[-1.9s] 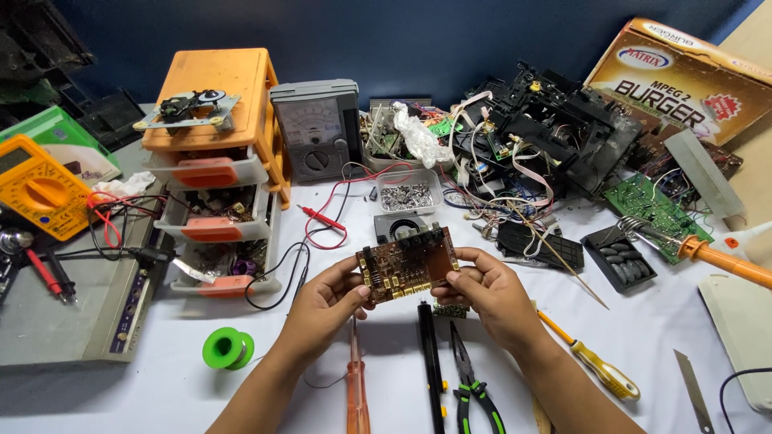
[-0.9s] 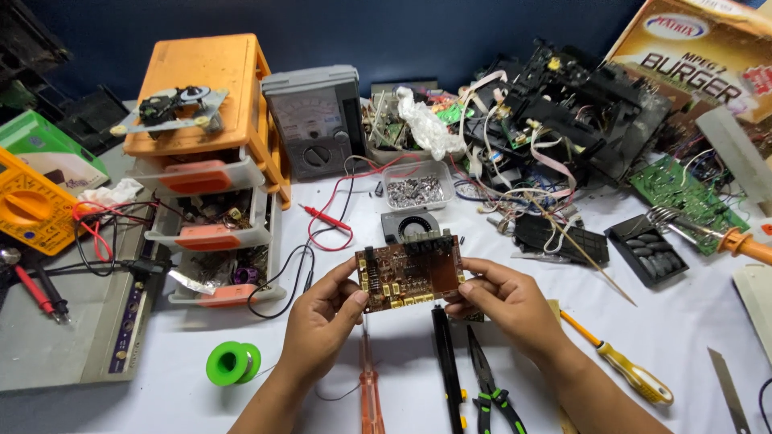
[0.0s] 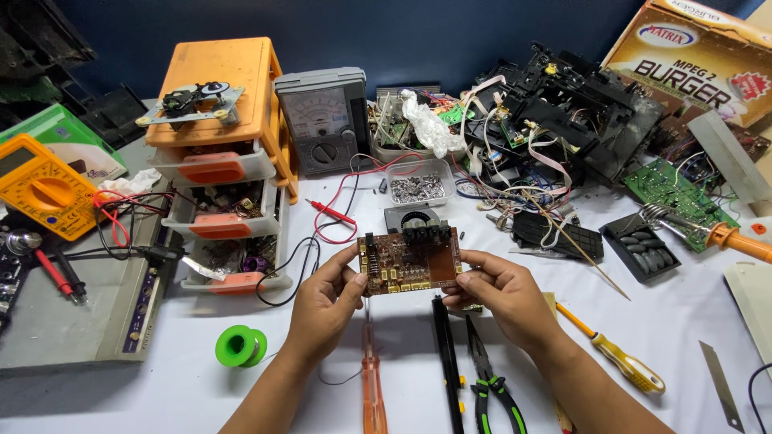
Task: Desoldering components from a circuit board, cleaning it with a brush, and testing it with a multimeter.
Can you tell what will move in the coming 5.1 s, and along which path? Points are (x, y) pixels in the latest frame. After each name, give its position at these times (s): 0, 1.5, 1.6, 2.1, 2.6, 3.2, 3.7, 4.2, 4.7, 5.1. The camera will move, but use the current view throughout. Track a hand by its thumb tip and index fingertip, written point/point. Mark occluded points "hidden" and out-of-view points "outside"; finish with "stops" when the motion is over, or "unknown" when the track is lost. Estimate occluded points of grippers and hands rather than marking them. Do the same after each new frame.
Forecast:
left hand: (363, 278)/(361, 247) (406, 294)/(416, 287) (406, 294)/(416, 289) (411, 294)/(424, 282) (409, 301)/(409, 273) (406, 306)/(413, 264) (403, 306)/(362, 246) (397, 303)/(365, 257) (394, 303)/(390, 269) (395, 303)/(378, 267)

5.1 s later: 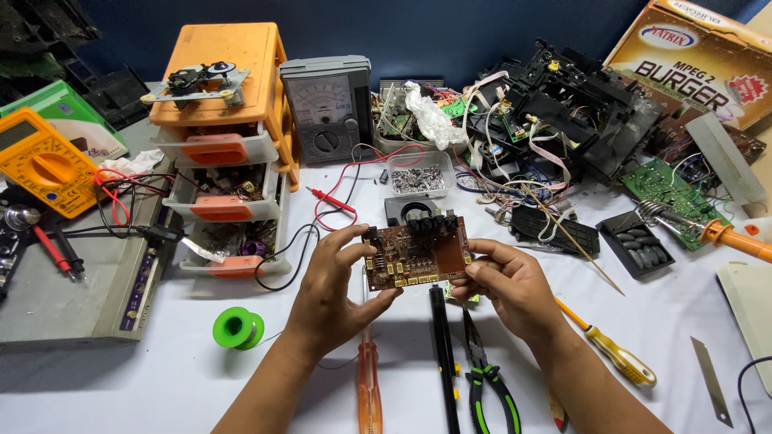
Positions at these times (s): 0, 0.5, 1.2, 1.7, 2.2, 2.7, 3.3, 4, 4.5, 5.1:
left hand: (394, 289)/(379, 251) (395, 289)/(377, 253) (393, 283)/(386, 253) (357, 253)/(378, 270) (358, 248)/(371, 278) (361, 252)/(375, 279) (364, 264)/(377, 273) (366, 263)/(378, 265) (362, 265)/(375, 265) (361, 263)/(374, 258)
right hand: (473, 270)/(461, 246) (472, 268)/(463, 239) (465, 259)/(468, 230) (475, 258)/(469, 245) (484, 254)/(498, 203) (472, 263)/(462, 237) (469, 266)/(461, 238) (467, 266)/(461, 239) (465, 267)/(459, 240) (469, 268)/(467, 233)

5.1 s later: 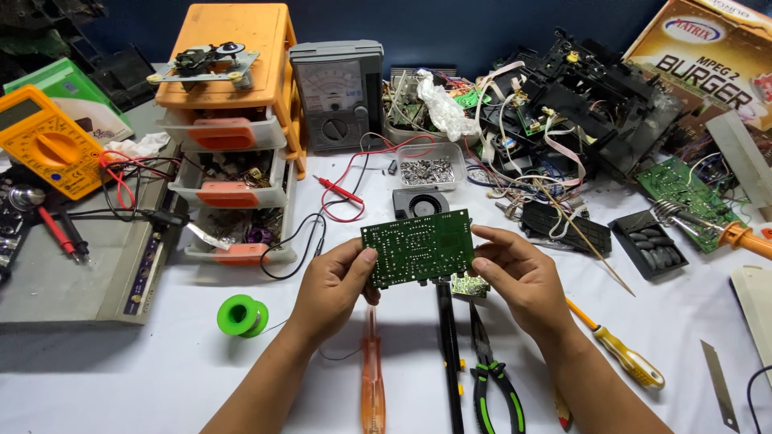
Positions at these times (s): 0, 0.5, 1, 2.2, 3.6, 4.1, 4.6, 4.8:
circuit board with brown and green sides: (417, 248) (421, 239) (440, 229) (400, 253) (394, 253) (394, 253) (392, 239) (393, 236)
screwdriver with translucent orange handle: (372, 359) (372, 359) (372, 359) (314, 358) (404, 369) (409, 340) stops
yellow screwdriver: (615, 346) (615, 346) (615, 346) (615, 346) (615, 346) (615, 346) (615, 346) (605, 334)
wooden paintbrush: (561, 406) (561, 406) (561, 406) (561, 406) (561, 406) (555, 341) (537, 341) (537, 341)
left hand: (369, 254)/(381, 249) (374, 256)/(373, 226) (381, 259)/(378, 215) (326, 337)/(328, 324) (422, 373)/(402, 363) (385, 299)/(390, 239) (383, 268)/(400, 205) (387, 265)/(402, 203)
right hand: (480, 263)/(478, 227) (476, 260)/(476, 224) (495, 231)/(489, 217) (449, 249)/(442, 245) (466, 304)/(470, 274) (540, 370)/(555, 325) (593, 351)/(608, 313) (609, 364)/(611, 327)

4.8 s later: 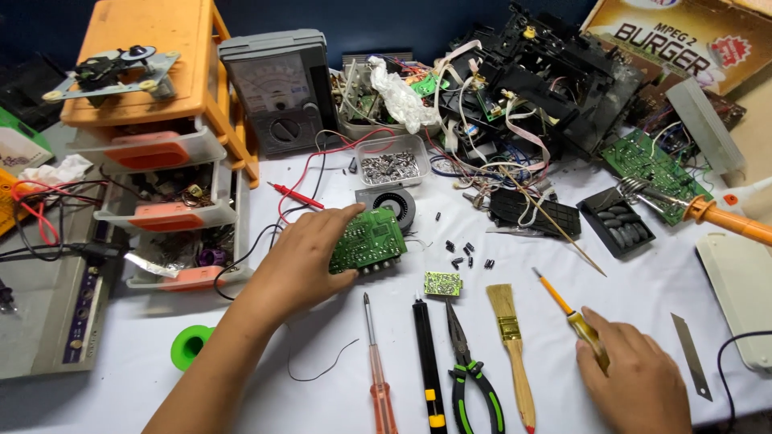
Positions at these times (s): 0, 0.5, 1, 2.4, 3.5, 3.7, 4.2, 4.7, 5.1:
circuit board with brown and green sides: (357, 242) (370, 244) (380, 238) (313, 198) (357, 238) (377, 248) (389, 247) stops
yellow screwdriver: (579, 323) (549, 340) (548, 360) stops
black multimeter probe: (252, 304) (252, 304) (252, 304) (252, 304) (252, 304) (252, 304) (252, 304) (252, 304) (267, 277)
left hand: (353, 275)/(362, 208) (359, 277)/(377, 210) (368, 270)/(384, 209) (297, 240)/(299, 159) (338, 276)/(349, 204) (360, 284)/(373, 216) (375, 278)/(386, 214) (293, 253)/(287, 209) (285, 311)/(278, 313)
right hand: (586, 348)/(586, 310) (547, 367)/(555, 327) (548, 343)/(555, 306) (378, 236)/(386, 197) (411, 246)/(401, 223) (417, 240)/(405, 215) (434, 231)/(411, 209) (481, 232)/(520, 253) (520, 287)/(509, 260)

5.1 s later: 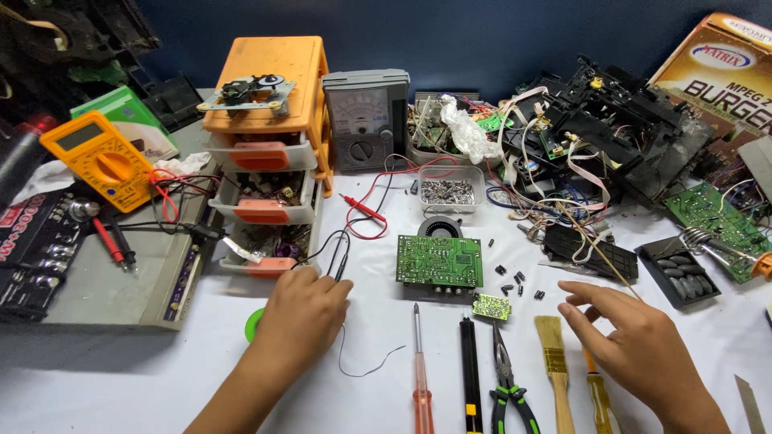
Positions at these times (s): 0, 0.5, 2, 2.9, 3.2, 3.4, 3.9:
black multimeter probe: (341, 266) (344, 260) (296, 192) (377, 219) stops
red multimeter probe: (364, 209) (364, 209) (417, 136) (531, 220) (517, 228) (516, 231) (512, 233)
left hand: (344, 304)/(339, 304) (334, 282)/(349, 265) (313, 199)/(309, 180) (376, 226)/(375, 216) (375, 228)/(375, 218) stops
right hand: (569, 314)/(560, 287) (461, 265)/(452, 256) (419, 130)/(416, 119) (521, 225)/(521, 216) (508, 235)/(507, 226) (508, 239)/(507, 229) (502, 242)/(502, 233)

